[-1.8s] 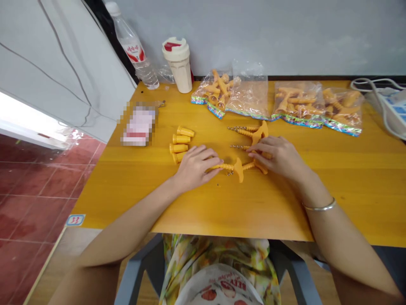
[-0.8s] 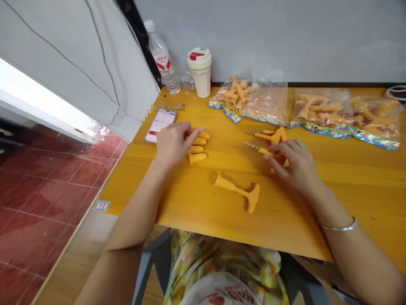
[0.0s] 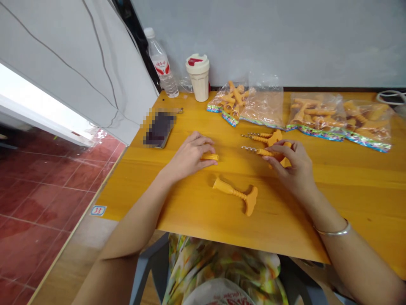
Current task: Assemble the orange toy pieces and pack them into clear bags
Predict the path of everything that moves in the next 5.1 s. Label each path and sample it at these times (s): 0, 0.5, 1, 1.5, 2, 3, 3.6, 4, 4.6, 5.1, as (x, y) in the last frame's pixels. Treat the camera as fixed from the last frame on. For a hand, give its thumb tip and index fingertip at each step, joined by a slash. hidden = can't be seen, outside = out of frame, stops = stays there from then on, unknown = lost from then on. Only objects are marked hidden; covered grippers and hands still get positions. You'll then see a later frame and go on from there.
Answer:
orange T-handle corkscrew: (266, 152) (255, 163) (252, 169) (250, 166) (246, 168) (244, 170) (246, 171) (235, 169) (242, 180) (242, 180)
orange T-handle corkscrew: (275, 147) (275, 147) (275, 147) (275, 147) (275, 147) (275, 147) (275, 147) (268, 154) (265, 155) (257, 159)
orange plastic cap: (210, 157) (224, 165) (229, 172) (223, 167) (224, 170) (223, 171) (224, 173) (218, 168) (217, 174) (217, 174)
orange plastic cap: (194, 153) (194, 153) (194, 153) (194, 153) (194, 153) (194, 153) (194, 153) (194, 153) (195, 154) (217, 158)
left hand: (216, 163)/(213, 157) (233, 172)/(229, 162) (239, 179)/(242, 167) (235, 171)/(235, 166) (236, 174)/(236, 169) (235, 175)/(234, 169) (234, 175)/(235, 168) (228, 172)/(226, 168) (196, 156)/(195, 151) (219, 163)/(219, 155)
right hand: (267, 156)/(265, 150) (258, 165)/(254, 158) (250, 173)/(247, 169) (258, 175)/(249, 164) (259, 169)/(250, 158) (253, 174)/(245, 161) (259, 169)/(255, 184) (270, 153)/(269, 152) (269, 158)/(267, 154) (260, 162)/(256, 157)

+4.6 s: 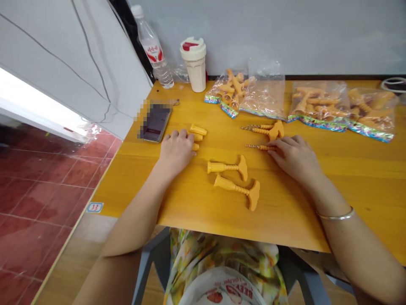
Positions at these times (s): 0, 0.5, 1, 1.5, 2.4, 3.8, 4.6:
orange T-handle corkscrew: (266, 147) (258, 151) (246, 165) (249, 170) (252, 164) (251, 162) (241, 153)
orange plastic cap: (193, 147) (217, 151) (228, 166) (232, 170) (225, 164) (228, 166) (220, 157)
left hand: (195, 149)/(193, 144) (219, 156)/(218, 148) (239, 171)/(236, 163) (241, 173)/(238, 165) (237, 168)/(233, 161) (237, 169)/(234, 161) (232, 158)/(229, 152)
right hand: (270, 150)/(268, 146) (261, 155)/(257, 150) (250, 168)/(242, 162) (251, 172)/(244, 165) (251, 170)/(246, 160) (253, 165)/(255, 173) (259, 160)/(256, 167)

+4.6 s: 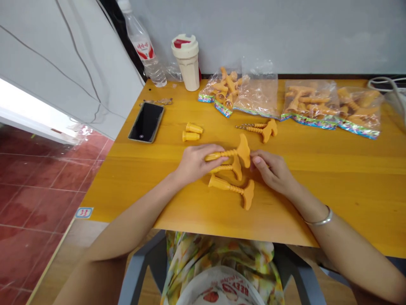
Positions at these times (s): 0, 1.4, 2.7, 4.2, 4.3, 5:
orange T-handle corkscrew: (235, 152) (227, 158) stops
orange T-handle corkscrew: (260, 130) (259, 137) (245, 155) (239, 156) (240, 159) (243, 164)
orange plastic cap: (191, 136) (199, 138) (217, 153) (217, 158) (217, 160) (223, 164)
left hand: (226, 158)/(223, 152) (195, 144)/(200, 135) (216, 156)/(223, 146) (224, 160)/(225, 153) (225, 162)/(225, 154) (229, 169)/(228, 157)
right hand: (253, 158)/(250, 166) (260, 148)/(256, 144) (260, 152)/(250, 150) (251, 161)/(241, 145) (248, 166)/(237, 154) (249, 161)/(248, 182)

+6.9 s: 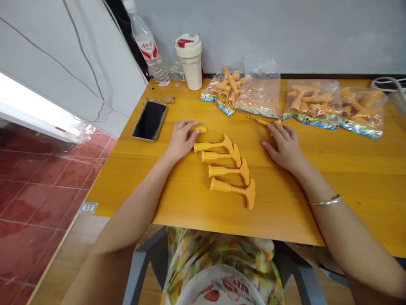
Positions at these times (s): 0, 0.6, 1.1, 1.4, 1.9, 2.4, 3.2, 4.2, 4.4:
orange T-handle corkscrew: (266, 124) (261, 135) (259, 144) (260, 147) (250, 157) (244, 155) (243, 161) stops
orange plastic cap: (199, 129) (195, 126) (214, 138) (220, 145) (227, 156) (221, 156) (221, 161) (220, 160) (225, 163)
left hand: (198, 131)/(200, 124) (195, 131)/(198, 121) (208, 142)/(217, 134) (212, 147)/(223, 140) (228, 160)/(234, 151) (227, 158)/(228, 153) (231, 164)/(229, 157) (232, 164)/(227, 156) (233, 170)/(228, 159)
right hand: (264, 142)/(266, 125) (262, 144)/(259, 142) (280, 132)/(270, 138) (279, 132)/(269, 139) (266, 143)/(258, 148) (267, 149)/(249, 145) unknown

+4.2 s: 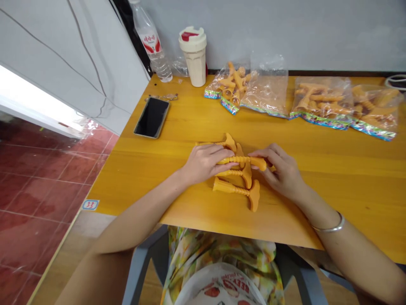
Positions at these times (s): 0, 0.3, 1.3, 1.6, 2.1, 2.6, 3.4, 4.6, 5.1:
orange corkscrew with cap: (238, 191) (238, 191) (238, 191) (238, 191) (238, 191) (237, 192) (239, 169) (241, 182) (241, 182)
orange T-handle corkscrew: (240, 173) (240, 173) (240, 173) (240, 173) (240, 173) (234, 173) hidden (236, 155) (236, 155)
orange T-handle corkscrew: (239, 151) (239, 151) (239, 151) (239, 151) (239, 151) (236, 160) (238, 148) (235, 139) (235, 139)
orange T-handle corkscrew: (226, 142) (226, 142) (226, 142) (226, 142) (226, 142) (226, 145) (235, 133) (233, 130) (233, 130)
orange T-handle corkscrew: (249, 160) (248, 163) (244, 159) (247, 159) (211, 126) (217, 130) (233, 121) stops
orange plastic cap: (223, 173) (223, 173) (223, 173) (223, 173) (223, 173) (220, 174) (225, 150) (222, 145) (222, 145)
orange plastic cap: (216, 158) (216, 158) (216, 158) (216, 158) (216, 158) (215, 159) (225, 139) (221, 134) (221, 134)
orange plastic cap: (202, 144) (202, 144) (202, 144) (202, 144) (202, 144) (209, 148) hidden (217, 124) (217, 124)
orange plastic cap: (225, 160) (229, 163) (227, 159) (228, 160) (198, 131) hidden hidden (217, 114) (217, 114)
clear plastic bag with colorful header: (266, 91) (266, 91) (266, 91) (266, 91) (266, 91) (266, 91) (266, 91) (267, 92) (212, 97)
left hand: (237, 165)/(231, 156) (238, 171)/(232, 159) (234, 163)/(229, 154) (237, 166)/(232, 155) (206, 132)/(204, 129) (218, 144)/(217, 130) (229, 125)/(232, 118) (222, 126)/(217, 113) (220, 123)/(215, 100)
right hand: (254, 165)/(248, 157) (255, 164)/(257, 175) (254, 164)/(249, 151) (253, 164)/(252, 164) (254, 155)/(250, 147) (230, 202)/(224, 167) (232, 165)/(227, 144) (261, 120)/(261, 119) (223, 146)/(221, 126)

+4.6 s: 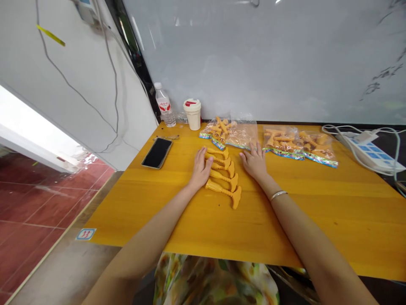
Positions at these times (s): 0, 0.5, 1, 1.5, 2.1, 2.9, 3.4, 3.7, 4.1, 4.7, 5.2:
orange corkscrew with cap: (225, 191) (225, 191) (225, 191) (208, 199) (205, 200) (213, 196) (214, 193) (212, 195) (198, 212) (182, 225) (170, 232)
clear plastic bag with colorful header: (242, 135) (203, 139) (182, 178) (173, 207) (165, 196) (164, 199) (170, 197) (171, 198) (186, 204) (188, 207) (191, 212)
left hand: (212, 158)/(208, 149) (208, 156)/(205, 141) (157, 178)/(160, 176) (141, 194)/(147, 190) (130, 193)/(134, 189) (129, 197)/(134, 191) (140, 193)/(146, 187) (141, 192)/(147, 186) (163, 192)/(168, 189) stops
right hand: (241, 154)/(242, 153) (212, 173)/(210, 158) (237, 168)/(235, 153) (216, 191)/(215, 187) (215, 193)/(211, 188) (229, 204)/(226, 191) (229, 206)/(223, 195) (227, 205)/(221, 195) (220, 222)/(210, 209) (211, 233)/(204, 221) (197, 248)/(188, 232)

